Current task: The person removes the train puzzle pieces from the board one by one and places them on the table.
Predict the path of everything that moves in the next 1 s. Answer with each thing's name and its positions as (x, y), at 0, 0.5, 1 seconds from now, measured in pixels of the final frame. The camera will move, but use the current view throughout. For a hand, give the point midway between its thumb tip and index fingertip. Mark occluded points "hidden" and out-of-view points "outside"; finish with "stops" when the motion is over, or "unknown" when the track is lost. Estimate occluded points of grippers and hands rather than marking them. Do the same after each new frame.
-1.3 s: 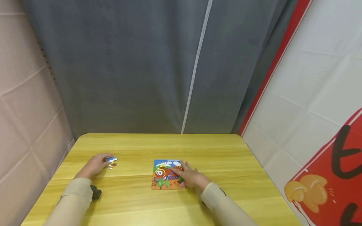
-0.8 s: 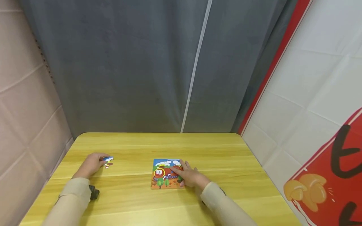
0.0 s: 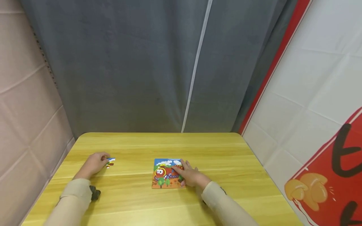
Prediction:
left hand: (106, 160) (114, 158) (127, 159)

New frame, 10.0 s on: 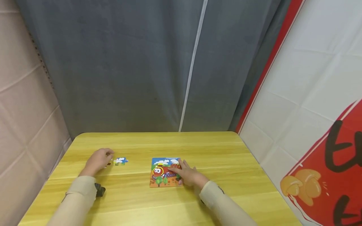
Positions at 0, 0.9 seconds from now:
left hand: (111, 156) (138, 156)

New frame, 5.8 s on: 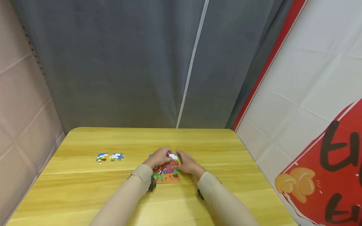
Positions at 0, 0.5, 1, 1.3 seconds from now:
puzzle piece with cloud and red wagon: (174, 158) (173, 159) (168, 155) (164, 154)
left hand: (173, 159) (172, 159) (167, 155) (163, 152)

